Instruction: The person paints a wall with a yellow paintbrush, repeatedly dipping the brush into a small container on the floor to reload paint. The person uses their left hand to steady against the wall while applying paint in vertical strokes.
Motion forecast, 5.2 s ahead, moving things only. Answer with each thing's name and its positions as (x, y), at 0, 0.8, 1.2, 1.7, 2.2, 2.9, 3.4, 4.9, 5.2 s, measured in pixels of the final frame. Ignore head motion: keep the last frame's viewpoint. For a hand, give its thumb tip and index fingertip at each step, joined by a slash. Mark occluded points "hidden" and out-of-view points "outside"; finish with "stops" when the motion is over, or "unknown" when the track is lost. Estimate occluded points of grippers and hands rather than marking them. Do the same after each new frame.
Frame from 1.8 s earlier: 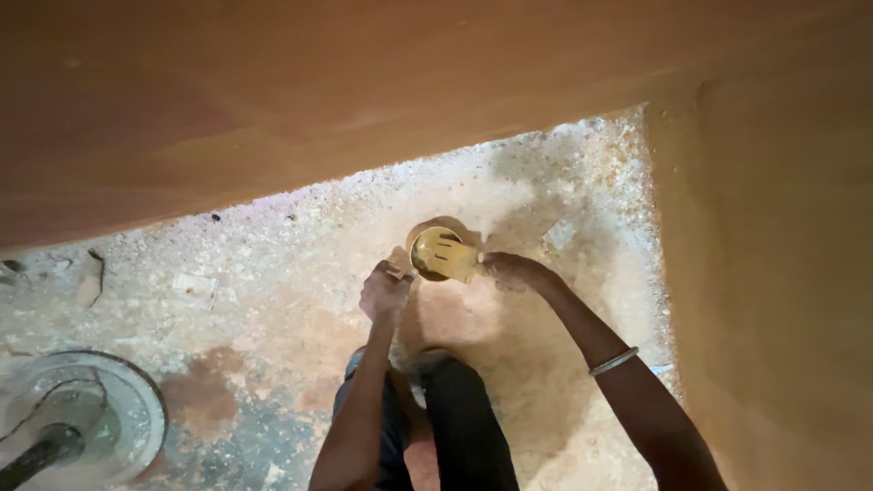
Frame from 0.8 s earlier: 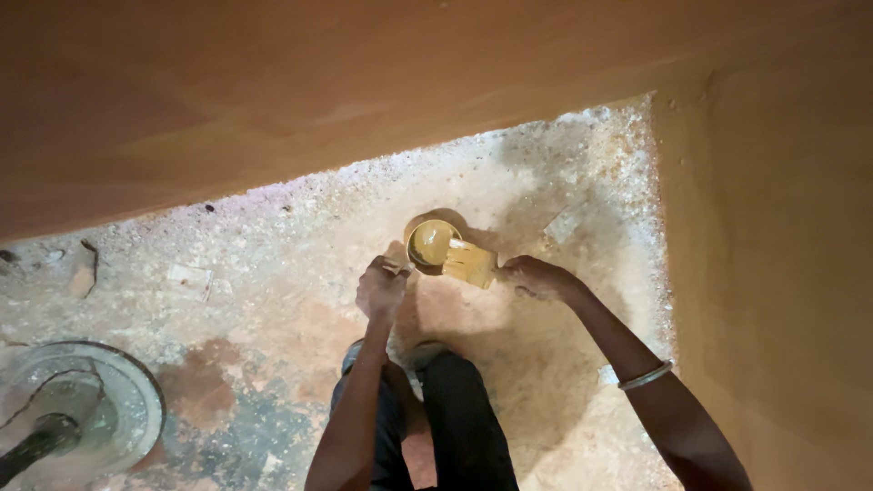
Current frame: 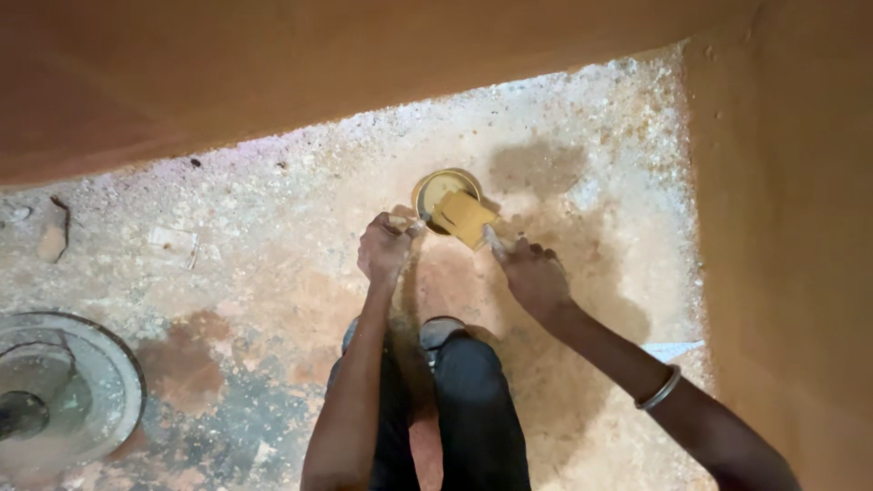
yellow paintbrush: (480, 229) (479, 219) (496, 229) (489, 216) (492, 221) (416, 267) (239, 173) hidden hidden
small round paint container: (446, 199) (447, 207) (446, 207) (444, 209) (444, 210) outside stops
left hand: (418, 225)/(398, 225) (421, 226)/(402, 226) (421, 226)/(402, 227) (420, 226)/(403, 226) (420, 228)/(401, 229) (237, 194)/(193, 162) unknown
right hand: (519, 265)/(492, 226) (506, 247)/(498, 226) (524, 252)/(520, 237) (514, 241)/(512, 214) (530, 257)/(517, 226) (440, 316)/(431, 289) (267, 253)/(259, 250) outside/(14, 85) unknown

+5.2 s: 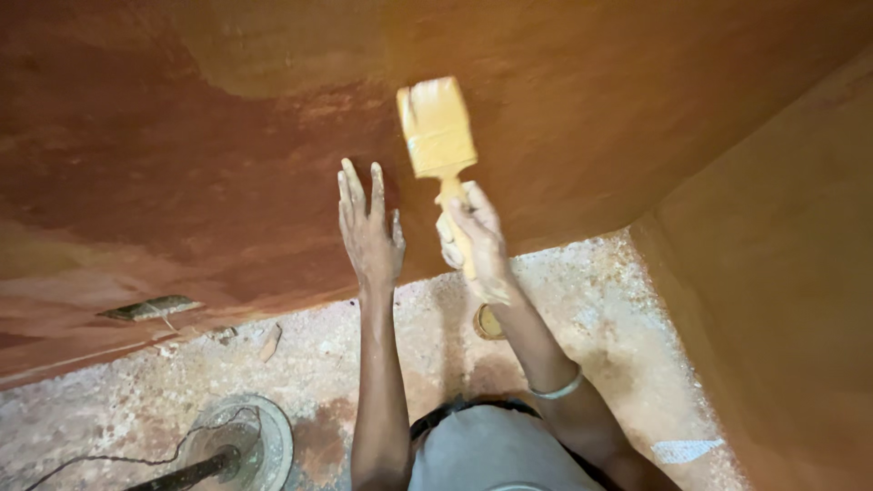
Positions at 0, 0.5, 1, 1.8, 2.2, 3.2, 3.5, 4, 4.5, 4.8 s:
yellow paintbrush: (445, 161) (437, 227) (438, 199) (441, 119) (435, 250) (456, 242) (461, 233) (471, 239) (509, 170) (472, 237)
left hand: (392, 212)/(374, 163) (395, 215)/(378, 163) (405, 215)/(375, 164) (404, 222)/(376, 168) (401, 226)/(378, 170) (424, 242)/(409, 198) (428, 242)/(412, 199) (437, 237)/(416, 198) (438, 239)/(415, 199) (447, 225)/(424, 187)
right hand: (455, 205)/(447, 210) (439, 238)/(437, 244) (443, 228)/(439, 232) (452, 167)/(442, 169) (437, 263)/(438, 269) (457, 261)/(457, 265) (465, 246)/(463, 252) (473, 257)/(474, 263) (524, 218)/(508, 214) (477, 257)/(476, 264)

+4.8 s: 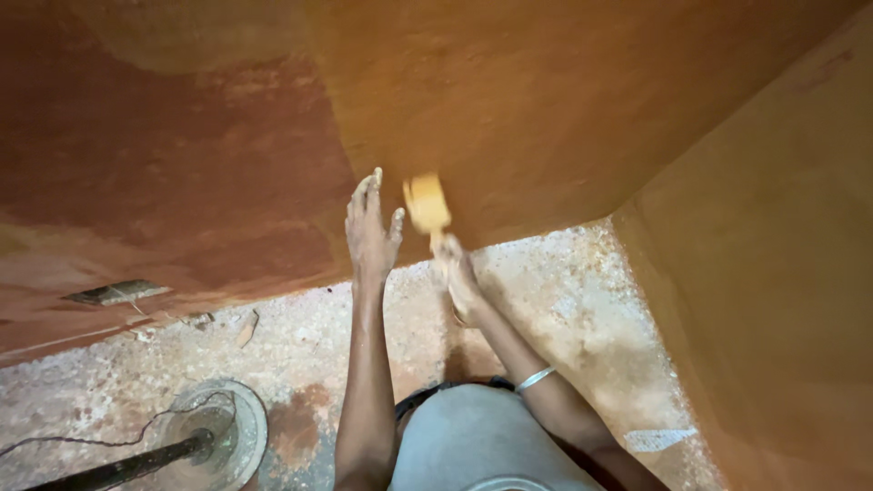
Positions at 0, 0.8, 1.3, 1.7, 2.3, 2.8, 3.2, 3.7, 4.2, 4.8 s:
yellow paintbrush: (432, 222) (442, 225) (408, 174) (405, 258) (402, 231) (407, 154) (420, 260) (407, 185) (399, 200) (434, 235)
left hand: (401, 209)/(375, 171) (388, 217)/(364, 179) (361, 227)/(337, 188) (361, 224)/(337, 186) (367, 219)/(345, 183) (363, 217)/(340, 182) (371, 219)/(347, 185) (365, 228)/(341, 194) (368, 231)/(347, 197) (399, 219)/(383, 183)
right hand: (438, 243)/(437, 250) (446, 241)/(442, 245) (421, 223)/(410, 220) (401, 254)/(399, 256) (407, 245)/(400, 247) (417, 202)/(406, 194) (414, 262)/(412, 265) (415, 223)/(407, 221) (412, 233)/(405, 237) (436, 246)/(433, 257)

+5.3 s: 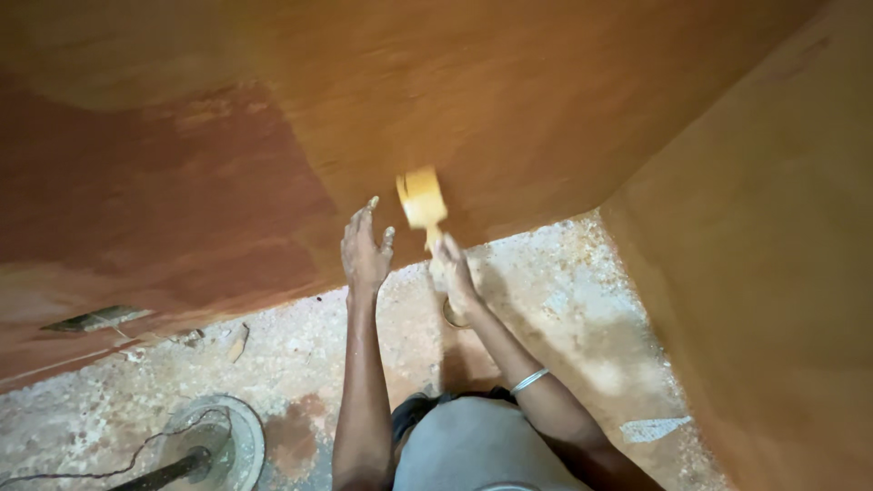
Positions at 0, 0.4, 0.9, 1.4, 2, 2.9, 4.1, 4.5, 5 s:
yellow paintbrush: (428, 218) (446, 201) (448, 257) (488, 174) (463, 175) (395, 126) (385, 265) (378, 165) (382, 254)
left hand: (391, 231)/(372, 198) (401, 226)/(386, 192) (410, 217)/(394, 183) (427, 220)/(413, 185) (408, 213)/(389, 179) (351, 216)/(327, 182) (315, 214)/(299, 183) (310, 217)/(298, 184) (316, 224)/(307, 192)
right hand: (439, 240)/(434, 240) (457, 228)/(448, 235) (447, 260)/(445, 276) (502, 212)/(489, 211) (482, 213)/(470, 221) (418, 193)/(398, 186) (385, 272)/(384, 279) (395, 226)/(380, 219) (388, 267)/(383, 275)

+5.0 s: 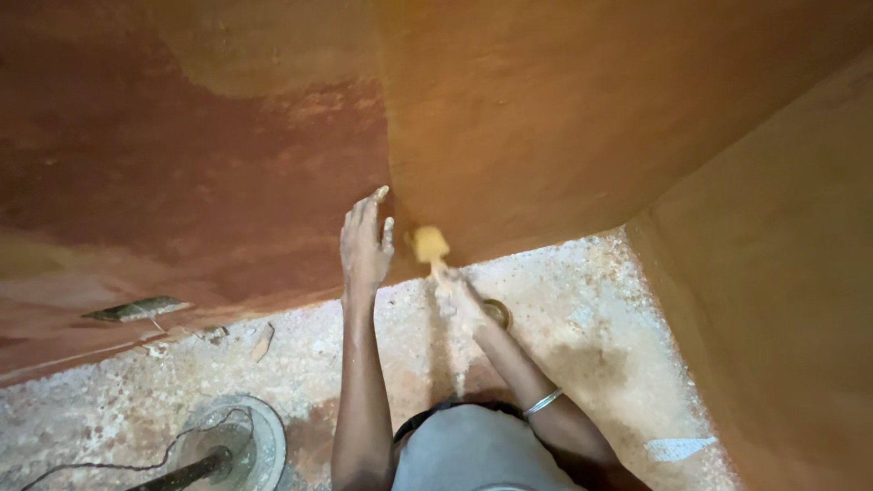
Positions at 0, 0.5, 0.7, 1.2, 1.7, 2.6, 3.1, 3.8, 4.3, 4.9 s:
yellow paintbrush: (434, 255) (447, 228) (442, 266) (447, 207) (462, 200) (469, 190) (476, 217) (508, 292) (507, 318) (491, 327)
left hand: (387, 221)/(383, 189) (376, 232)/(382, 192) (379, 231)/(385, 192) (384, 232)/(390, 196) (392, 236)/(397, 199) (400, 235)/(407, 192) (417, 215)/(418, 187) (437, 252)/(435, 231) (452, 332)/(449, 318) (473, 342)/(467, 342)
right hand: (440, 268)/(434, 276) (455, 255)/(446, 260) (447, 278)/(439, 284) (458, 251)/(450, 249) (479, 246)/(467, 245) (481, 240)/(469, 237) (489, 248)/(481, 250) (515, 307)/(516, 302) (519, 332)/(522, 322) (498, 333)/(501, 333)

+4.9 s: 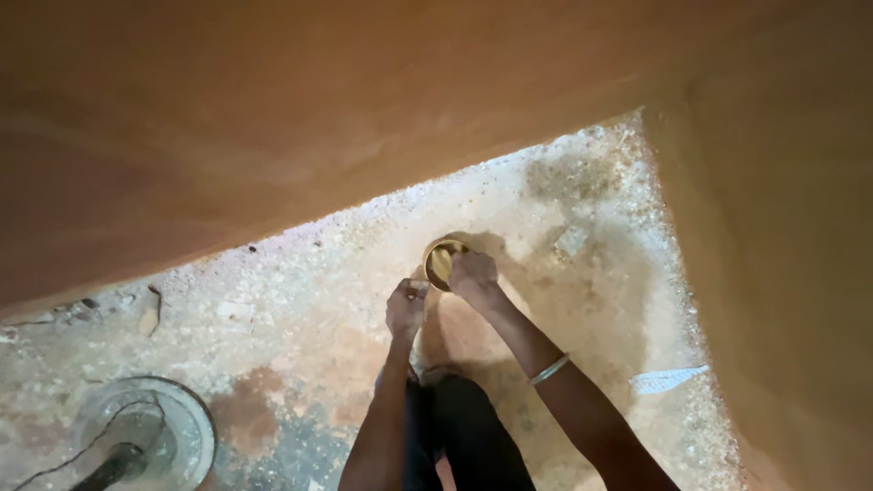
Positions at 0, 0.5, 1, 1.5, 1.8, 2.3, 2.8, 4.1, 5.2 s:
yellow paintbrush: (447, 263) (454, 253) (458, 260) (476, 280) (479, 283) (459, 279) (469, 285) stops
left hand: (424, 288)/(417, 286) (420, 281)/(415, 281) (417, 280)/(411, 278) (421, 281)/(406, 276) (420, 282)/(403, 279) stops
right hand: (457, 273)/(460, 269) (466, 260)/(472, 260) (475, 270)/(472, 266) (500, 297)/(494, 285) (497, 296)/(494, 286) (492, 312)/(472, 286) (499, 322)/(486, 291) (495, 326)/(486, 300) (491, 326)/(491, 298)

